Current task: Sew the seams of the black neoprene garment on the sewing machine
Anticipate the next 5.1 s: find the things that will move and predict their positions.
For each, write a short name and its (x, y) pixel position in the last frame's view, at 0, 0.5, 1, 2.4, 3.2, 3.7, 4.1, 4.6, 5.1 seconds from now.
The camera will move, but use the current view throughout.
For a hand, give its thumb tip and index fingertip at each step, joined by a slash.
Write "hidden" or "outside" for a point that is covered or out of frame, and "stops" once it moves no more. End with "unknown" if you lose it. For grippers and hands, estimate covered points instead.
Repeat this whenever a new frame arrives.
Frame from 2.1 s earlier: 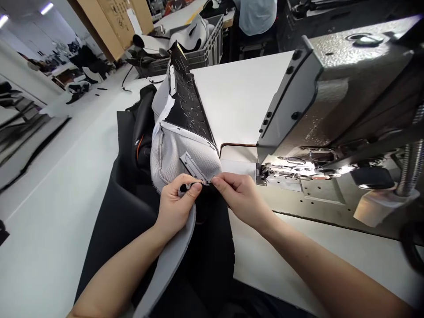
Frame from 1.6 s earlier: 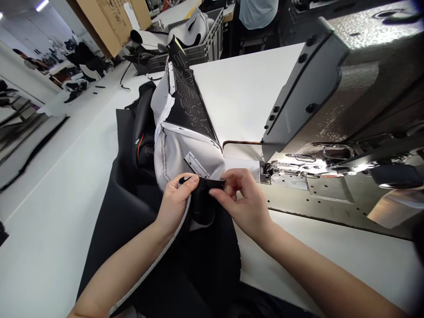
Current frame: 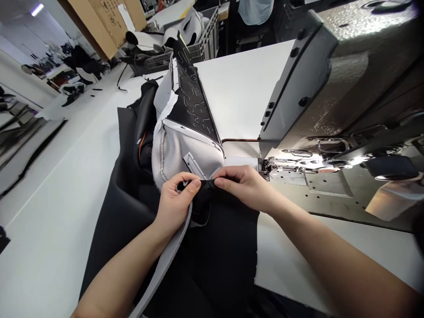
black neoprene garment with grey lining and orange stripe: (170, 182) (171, 180) (168, 180) (178, 177) (189, 170) (189, 166) (184, 166) (186, 165) (203, 166)
left hand: (204, 180)/(201, 185) (202, 180)/(201, 185) (198, 178)/(196, 183) (242, 197)/(251, 199) (252, 188)/(259, 192) (249, 191)/(262, 186) (244, 190)/(256, 187) (244, 190)/(255, 186) unknown
right hand: (213, 181)/(211, 187) (216, 181)/(215, 181) (228, 195)/(213, 193) (244, 249)/(233, 232) (270, 192)/(258, 183) unknown

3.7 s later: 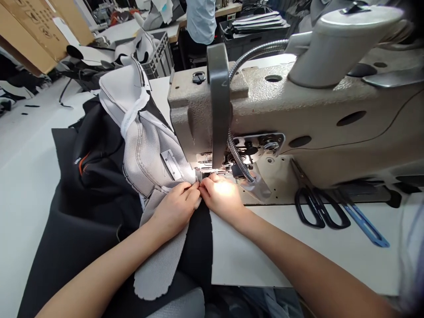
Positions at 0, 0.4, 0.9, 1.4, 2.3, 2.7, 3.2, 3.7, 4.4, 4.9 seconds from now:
black neoprene garment with grey lining and orange stripe: (129, 187) (127, 187) (128, 187) (139, 186) stops

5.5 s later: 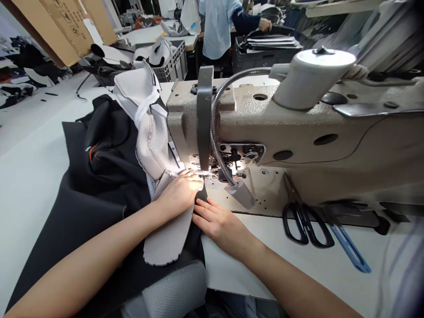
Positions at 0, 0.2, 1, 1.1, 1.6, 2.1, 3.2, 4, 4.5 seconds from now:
right hand: (201, 217)/(194, 217) (201, 217)/(195, 217) (201, 218)/(192, 215) (201, 218)/(192, 215) (216, 202)/(205, 197) (226, 187)/(218, 183) (222, 183)/(215, 183) (223, 185)/(218, 187) (220, 185)/(215, 191)

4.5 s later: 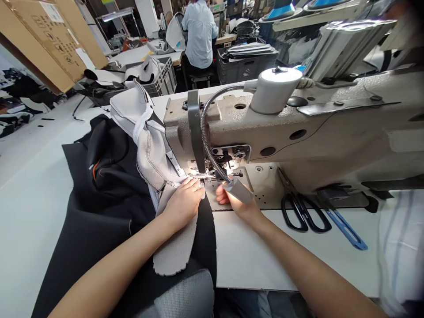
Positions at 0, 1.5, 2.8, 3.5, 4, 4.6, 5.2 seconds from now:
black neoprene garment with grey lining and orange stripe: (140, 194) (139, 192) (138, 191) (132, 189) (131, 186) (133, 183) (134, 179)
left hand: (196, 195)/(201, 196) (197, 195)/(199, 195) (204, 201)/(201, 204) (178, 201)/(197, 190) (180, 210)/(200, 190) (189, 207)/(200, 187) (192, 206)/(201, 186)
right hand: (219, 187)/(216, 193) (207, 217)/(199, 214) (215, 234)/(201, 225) (188, 306)/(174, 280) (172, 317)/(154, 259) (158, 285)/(162, 245) (163, 265)/(165, 230)

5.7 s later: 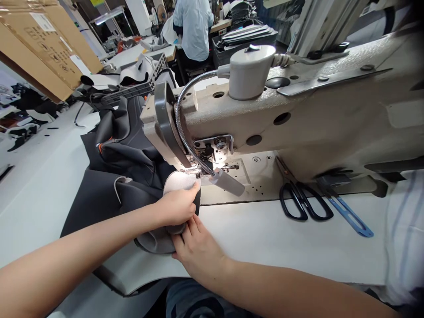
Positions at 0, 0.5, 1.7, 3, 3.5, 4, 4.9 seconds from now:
black neoprene garment with grey lining and orange stripe: (129, 178) (132, 174) (83, 172) (107, 185) (122, 191) (107, 212) (93, 222)
left hand: (189, 203)/(198, 183) (191, 202)/(200, 189) (129, 207)/(140, 189) (189, 198)/(182, 203) unknown
right hand: (171, 251)/(174, 226) (193, 225)/(186, 215) unknown

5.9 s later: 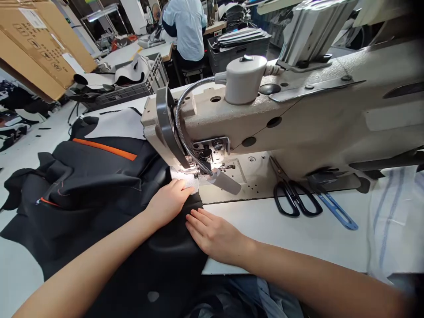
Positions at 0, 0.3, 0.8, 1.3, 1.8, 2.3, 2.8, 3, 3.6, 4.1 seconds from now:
black neoprene garment with grey lining and orange stripe: (113, 203) (116, 199) (118, 196) (118, 195) (110, 197) (116, 200) (135, 197) (134, 197) (108, 209) (106, 207)
left hand: (182, 193)/(190, 192) (185, 187)/(188, 189) (183, 182)/(184, 187) (187, 185)/(189, 190) (192, 194)/(191, 192) (181, 213)/(178, 219) (175, 210)/(173, 215) (175, 210)/(174, 213) (171, 207)/(180, 205) (172, 207)/(178, 207)
right hand: (195, 232)/(187, 224) (199, 218)/(190, 212) (203, 213)/(191, 207) (203, 222)/(182, 210) (185, 216)/(178, 210) (199, 194)/(198, 187) (203, 188)/(204, 183) (203, 187)/(204, 183) (195, 185)/(195, 189) (195, 186)/(196, 190)

